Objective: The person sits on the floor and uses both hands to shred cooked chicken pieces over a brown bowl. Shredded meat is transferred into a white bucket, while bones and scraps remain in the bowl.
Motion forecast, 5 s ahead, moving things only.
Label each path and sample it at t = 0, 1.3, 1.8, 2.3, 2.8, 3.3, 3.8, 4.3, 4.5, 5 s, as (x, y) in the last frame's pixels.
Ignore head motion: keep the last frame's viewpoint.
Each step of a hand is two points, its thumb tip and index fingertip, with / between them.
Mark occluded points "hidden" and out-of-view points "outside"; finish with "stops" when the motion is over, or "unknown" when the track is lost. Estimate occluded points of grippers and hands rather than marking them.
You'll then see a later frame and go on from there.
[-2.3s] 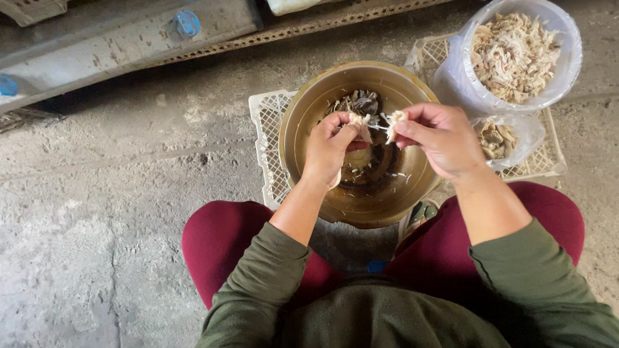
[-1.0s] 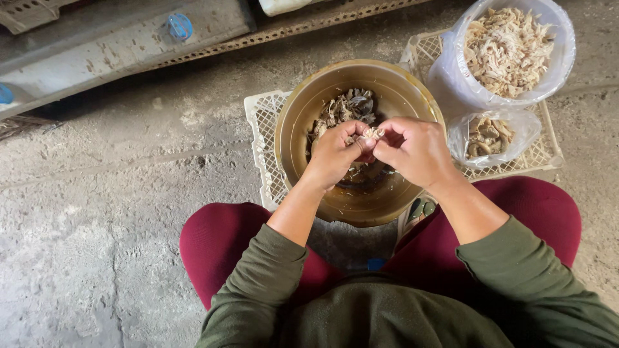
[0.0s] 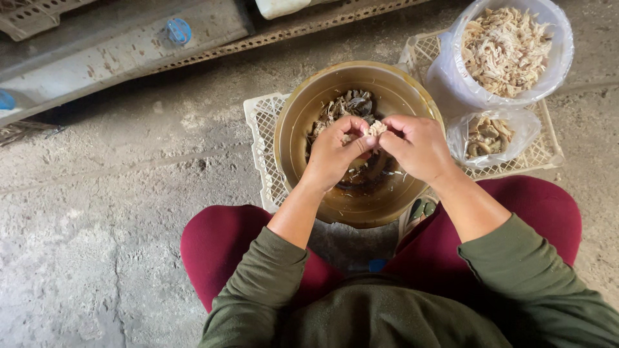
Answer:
small piece of cooked chicken: (373, 130) (375, 136) (366, 133) (365, 135) (364, 136) (365, 130) (353, 139) (349, 152) (348, 148) (342, 140)
left hand: (374, 138)/(371, 133) (368, 137)/(372, 129) (356, 139)/(369, 119) (362, 141)/(365, 131) (365, 142)/(365, 134) (365, 137)/(363, 128) (366, 146)/(365, 143) (354, 150)/(352, 147) (348, 146)/(348, 142) (351, 149)/(350, 139)
right hand: (379, 135)/(380, 136) (377, 147)/(377, 139) (376, 135)/(374, 127) (371, 143)/(374, 130) (376, 139)/(376, 136) (379, 131)/(372, 126) (386, 134)/(382, 128) (359, 183)/(368, 171) (356, 185)/(355, 184) (364, 146)/(358, 143)

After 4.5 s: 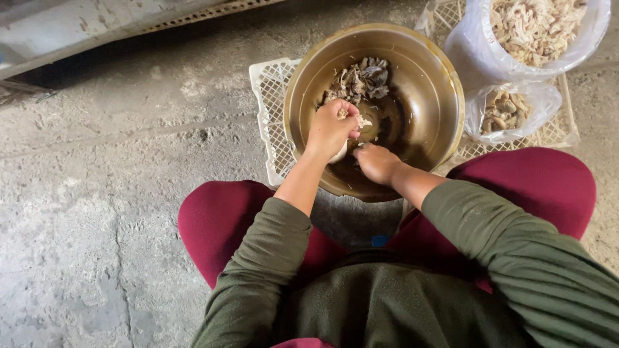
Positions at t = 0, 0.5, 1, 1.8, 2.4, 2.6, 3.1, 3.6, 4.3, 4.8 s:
small piece of cooked chicken: (356, 120) (351, 111) (357, 110) (359, 109) (369, 104) (368, 102) (375, 100) (383, 105) (395, 93) (383, 101)
left hand: (356, 118)/(356, 114) (360, 121)/(360, 110) (371, 118)/(369, 111) (363, 111)/(367, 94) (361, 114)/(372, 82) (364, 111)/(371, 83) (373, 111)/(375, 92) (377, 109)/(378, 101) (373, 101)/(376, 97) (381, 109)/(383, 100)
right hand: (361, 161)/(360, 160) (374, 118)/(367, 115) (384, 108)/(381, 104) (526, 42)/(541, 8) outside outside (384, 111)/(383, 102) (400, 94)/(399, 82) (404, 96)/(403, 87) (393, 106)/(389, 97)

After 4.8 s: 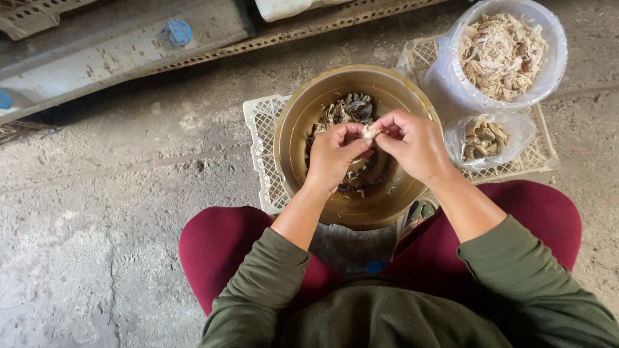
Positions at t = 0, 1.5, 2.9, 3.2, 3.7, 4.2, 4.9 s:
pale cooked chicken breast piece: hidden hidden (329, 167) (329, 167) hidden hidden (344, 140)
oval cooked chicken chunk: hidden hidden (326, 181) (326, 181) (326, 181) (336, 178) (347, 174)
left hand: (369, 139)/(370, 132) (367, 139)/(363, 132) (331, 144)/(330, 136) (328, 136)/(327, 131) (332, 144)/(337, 125) (426, 72)/(422, 72) (354, 160)/(325, 142)
right hand: (379, 137)/(375, 129) (380, 129)/(376, 121) (349, 165)/(346, 150) (362, 196)/(358, 187) (392, 168)/(389, 166) (531, 48)/(539, 25) (483, 78)/(477, 73)

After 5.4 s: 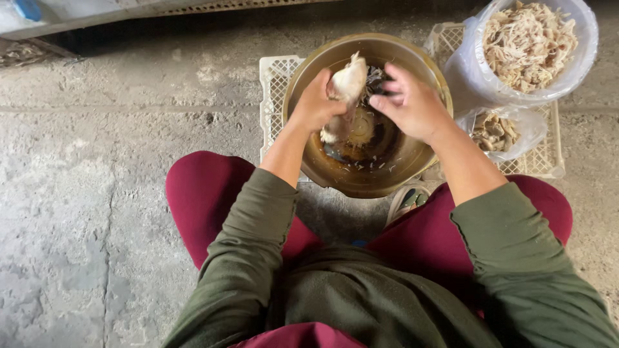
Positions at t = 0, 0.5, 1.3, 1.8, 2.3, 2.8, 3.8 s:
pale cooked chicken breast piece: (350, 79) (366, 77) (370, 78) (399, 59) (368, 89) (363, 92) (348, 86)
oval cooked chicken chunk: (334, 129) (343, 121) (346, 122) (346, 133) (335, 141) stops
left hand: (346, 107)/(338, 76) (357, 103)/(355, 72) (364, 102)/(366, 82) (362, 117)/(358, 109) (364, 99)/(368, 85) (362, 95)/(369, 91) (341, 88)/(355, 74)
right hand: (371, 99)/(381, 65) (378, 81)/(379, 60) (389, 78)/(385, 63) (419, 62)/(419, 49) (383, 95)/(380, 84) (383, 82)/(380, 71) (421, 69)/(411, 60)

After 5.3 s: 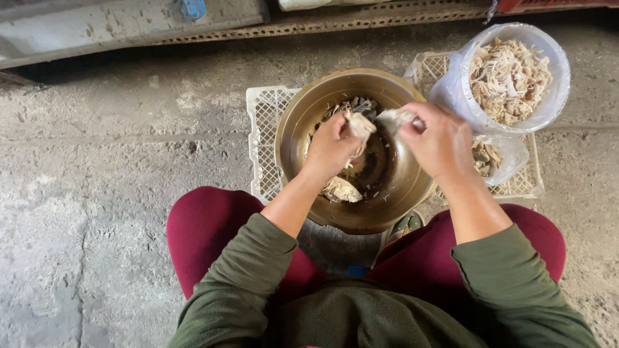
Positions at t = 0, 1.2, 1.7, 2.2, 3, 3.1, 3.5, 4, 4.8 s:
left hand: (357, 138)/(358, 122) (372, 140)/(374, 137) (370, 139)/(370, 135) (363, 135)/(366, 131) (370, 140)/(372, 137) (367, 137)/(371, 137) (367, 134)/(367, 132) (370, 136)/(373, 135) (368, 135)/(366, 124)
right hand: (408, 121)/(408, 109) (384, 140)/(385, 126) (389, 136)/(387, 125) (409, 112)/(408, 105) (380, 146)/(379, 142) (379, 143)/(377, 140) (392, 128)/(393, 130) (383, 137)/(386, 135) (384, 143)/(380, 140)

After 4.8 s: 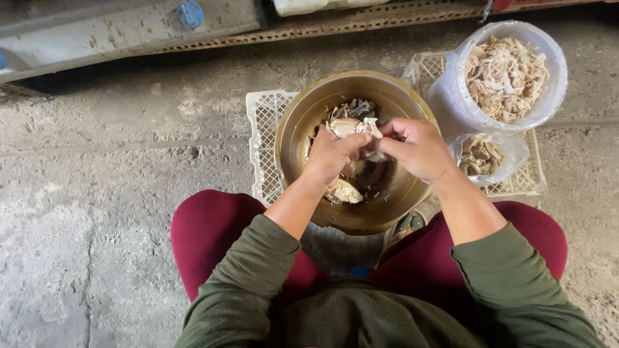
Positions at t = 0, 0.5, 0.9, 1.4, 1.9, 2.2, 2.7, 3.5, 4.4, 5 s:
left hand: (365, 137)/(363, 125) (375, 147)/(375, 133) (366, 140)/(368, 129) (370, 139)/(367, 129) (361, 136)/(365, 133) (366, 139)/(367, 133) (367, 143)/(366, 131) (371, 146)/(368, 130) (360, 137)/(363, 128) (360, 132)/(360, 126)
right hand: (381, 144)/(377, 141) (381, 133)/(382, 127) (397, 115)/(397, 111) (382, 144)/(378, 139) (408, 118)/(406, 110) (383, 139)/(381, 126) (378, 147)/(378, 137) (381, 141)/(379, 131) (384, 128)/(377, 119) (378, 129)/(378, 121)

